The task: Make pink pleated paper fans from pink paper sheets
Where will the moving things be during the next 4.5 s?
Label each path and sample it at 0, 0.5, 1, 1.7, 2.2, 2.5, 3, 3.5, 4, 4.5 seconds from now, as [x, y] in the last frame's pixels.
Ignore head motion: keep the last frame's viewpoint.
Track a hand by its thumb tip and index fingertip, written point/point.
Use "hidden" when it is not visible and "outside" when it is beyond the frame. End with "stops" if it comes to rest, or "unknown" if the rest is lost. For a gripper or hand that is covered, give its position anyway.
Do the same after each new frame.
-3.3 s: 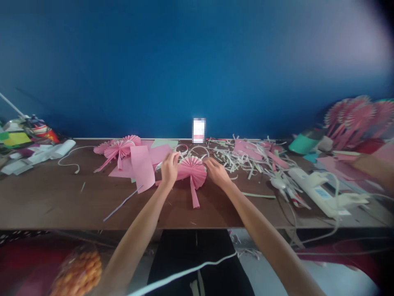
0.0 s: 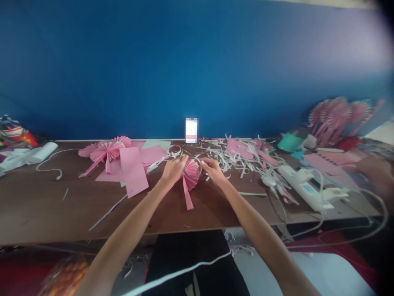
thin white tape roll: [192, 167] [192, 163] [192, 167] [197, 168] [190, 165] [192, 165] [192, 166] [200, 173] [199, 179] [200, 181]
left hand: [186, 160]/[187, 158] [186, 163]/[183, 161] [186, 163]/[185, 162] [191, 165]/[191, 161] [186, 161]/[185, 162] [189, 162]/[187, 153] [188, 164]/[190, 158] [196, 172]/[201, 167] [198, 174]/[198, 173] [200, 175]/[197, 174]
right hand: [201, 163]/[197, 162] [200, 166]/[197, 164] [201, 170]/[195, 164] [203, 167]/[197, 164] [198, 174]/[194, 170] [198, 172]/[195, 172] [200, 168]/[194, 171] [204, 163]/[207, 173] [201, 167]/[205, 177] [201, 168]/[202, 177]

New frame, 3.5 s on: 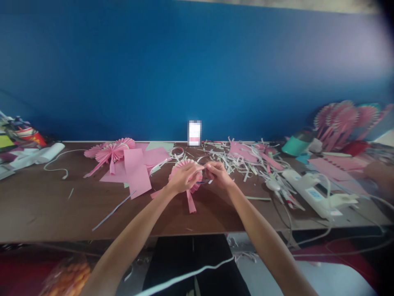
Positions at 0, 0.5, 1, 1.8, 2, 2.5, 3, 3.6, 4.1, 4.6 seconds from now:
thin white tape roll: [203, 175] [202, 182] [203, 183] [204, 183] [203, 181] [206, 183] [204, 169] [205, 165] stops
left hand: [199, 174]/[204, 169] [201, 176]/[200, 175] [202, 178]/[199, 177] [204, 179]/[198, 178] [202, 175]/[203, 171] [202, 175]/[201, 176] [195, 163]/[196, 166] [186, 165]/[186, 167] [180, 166]/[181, 169] [177, 169]/[177, 171]
right hand: [207, 166]/[210, 175] [203, 170]/[207, 179] [204, 170]/[204, 179] [204, 170]/[204, 181] [206, 168]/[206, 178] [205, 170]/[207, 180] [199, 168]/[200, 164] [199, 169]/[196, 169] [199, 170]/[199, 172] [201, 175]/[200, 175]

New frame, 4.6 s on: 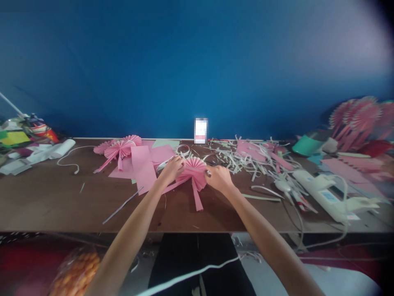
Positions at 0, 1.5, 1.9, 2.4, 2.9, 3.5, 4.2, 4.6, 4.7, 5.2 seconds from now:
left hand: [184, 166]/[184, 169] [183, 168]/[183, 171] [182, 168]/[182, 170] [180, 168]/[181, 170] [182, 168]/[184, 165] [188, 169]/[187, 170] [195, 167]/[198, 171] stops

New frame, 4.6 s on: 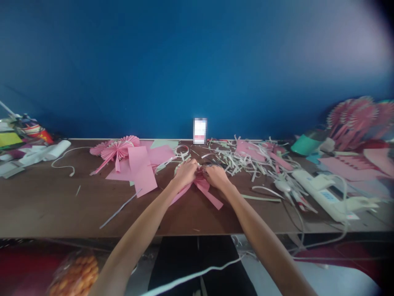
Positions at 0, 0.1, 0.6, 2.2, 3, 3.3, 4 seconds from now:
right hand: [205, 173]/[203, 170] [204, 173]/[203, 171] [204, 174]/[203, 175] [211, 166]/[205, 163] [203, 170]/[198, 164] [202, 170]/[196, 162] [203, 172]/[202, 173]

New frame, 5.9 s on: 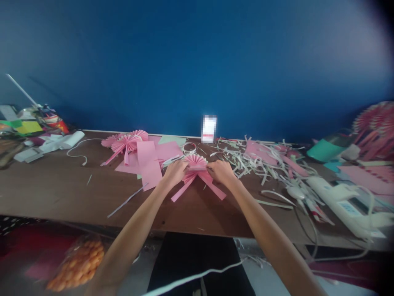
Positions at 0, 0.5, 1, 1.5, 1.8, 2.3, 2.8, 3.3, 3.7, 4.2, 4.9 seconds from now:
pink pleated paper fan: [196, 169] [196, 168] [197, 167] [197, 170] [199, 172] [197, 173] [195, 171] [200, 173] [198, 175] [203, 173] [207, 168]
left hand: [188, 168]/[189, 169] [186, 169]/[188, 170] [187, 169]/[187, 169] [195, 168]/[198, 169] [202, 167]/[202, 170] [197, 168]/[199, 169] [197, 164]/[195, 168] [204, 169]/[204, 169] [200, 172]/[199, 171] [202, 166]/[202, 167] [203, 164]/[204, 162]
right hand: [208, 168]/[209, 170] [210, 169]/[208, 169] [210, 168]/[208, 168] [208, 167]/[207, 167] [208, 168]/[207, 166] [208, 169]/[202, 165] [212, 168]/[208, 168] [221, 167]/[219, 159] [223, 168]/[221, 161] [213, 166]/[213, 157] [225, 166]/[218, 157]

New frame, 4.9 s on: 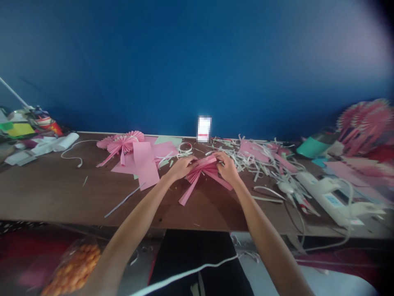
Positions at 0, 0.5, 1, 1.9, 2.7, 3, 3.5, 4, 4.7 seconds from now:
pink pleated paper fan: [202, 167] [203, 167] [201, 172] [198, 175] [196, 181] stops
right hand: [219, 164]/[212, 156] [210, 159]/[207, 155] [208, 160]/[201, 158] [204, 160]/[200, 157] [203, 167]/[197, 160] [203, 168]/[195, 160] [204, 167]/[196, 158] stops

